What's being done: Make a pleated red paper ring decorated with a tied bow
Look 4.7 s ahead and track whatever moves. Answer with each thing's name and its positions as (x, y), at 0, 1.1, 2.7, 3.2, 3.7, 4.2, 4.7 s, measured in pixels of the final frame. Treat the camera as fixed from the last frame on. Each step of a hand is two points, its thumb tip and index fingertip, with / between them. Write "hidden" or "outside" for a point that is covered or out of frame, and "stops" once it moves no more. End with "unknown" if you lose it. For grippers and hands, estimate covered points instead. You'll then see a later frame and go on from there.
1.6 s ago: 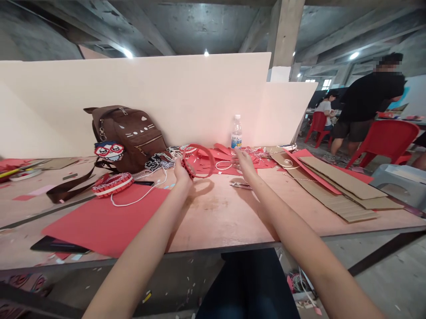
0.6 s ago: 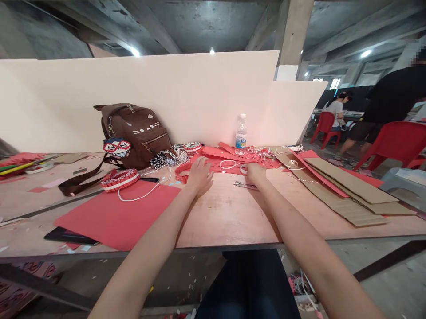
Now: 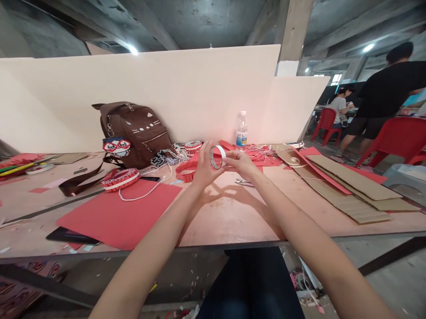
thin white tape roll: (217, 157) (207, 163) (209, 174) (210, 174) (218, 173) hidden hidden
pink thread snips: (244, 183) hidden (223, 165) (221, 162) (249, 163) hidden hidden
left hand: (228, 168)/(214, 143) (203, 152)/(207, 153) (216, 160)/(218, 161) (210, 157)/(214, 165) (228, 177)/(224, 168) (227, 181)/(227, 173) (231, 170)/(230, 164)

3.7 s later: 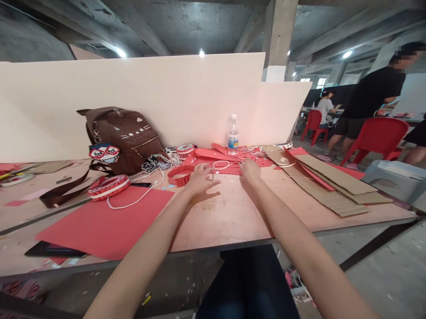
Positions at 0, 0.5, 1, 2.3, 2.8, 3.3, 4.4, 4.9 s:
pink thread snips: (241, 166) hidden hidden (260, 164) stops
red paper sheet with cut edge: hidden hidden (208, 154) (208, 154) (206, 153) (214, 158) (240, 172) (227, 151)
small piece of white tape: hidden hidden hidden (225, 179) (227, 179) (228, 178) (236, 197) (240, 209)
left hand: (220, 180)/(217, 171) (220, 184)/(219, 176) (224, 173)/(222, 167) (225, 173)/(227, 190) (228, 174)/(229, 190) (228, 173)/(229, 191) (241, 210)/(244, 211) (245, 207)/(245, 198)
right hand: (241, 164)/(244, 164) (266, 167)/(265, 165) (241, 145)/(239, 143) (222, 146)/(220, 147) (209, 150)/(211, 143) unknown

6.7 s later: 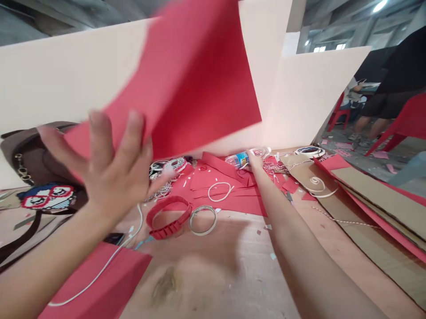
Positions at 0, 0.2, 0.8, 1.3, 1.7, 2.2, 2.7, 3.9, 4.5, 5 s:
clear plastic water bottle: hidden hidden (260, 116) (236, 143) stops
red paper sheet with cut edge: (193, 84) (204, 75) (216, 165) (210, 169) (210, 169) (210, 169) (210, 169) (207, 179) (211, 178) (213, 177)
rectangular red paper sheet: (236, 195) (236, 195) (236, 195) (236, 195) (236, 195) (236, 195) (236, 195) (236, 195) (232, 215) (302, 317)
small white string loop: (220, 191) (220, 191) (220, 191) (220, 191) (221, 192) (200, 152) (204, 182) stops
small piece of white tape: hidden (208, 140) hidden hidden hidden hidden hidden hidden hidden outside
left hand: (167, 174)/(157, 135) (213, 142)/(201, 110) (225, 185)/(230, 176) (228, 179)/(230, 183) (233, 212)/(230, 209) (208, 166)/(207, 175) (229, 262)/(229, 248) (238, 215)/(234, 199) unknown

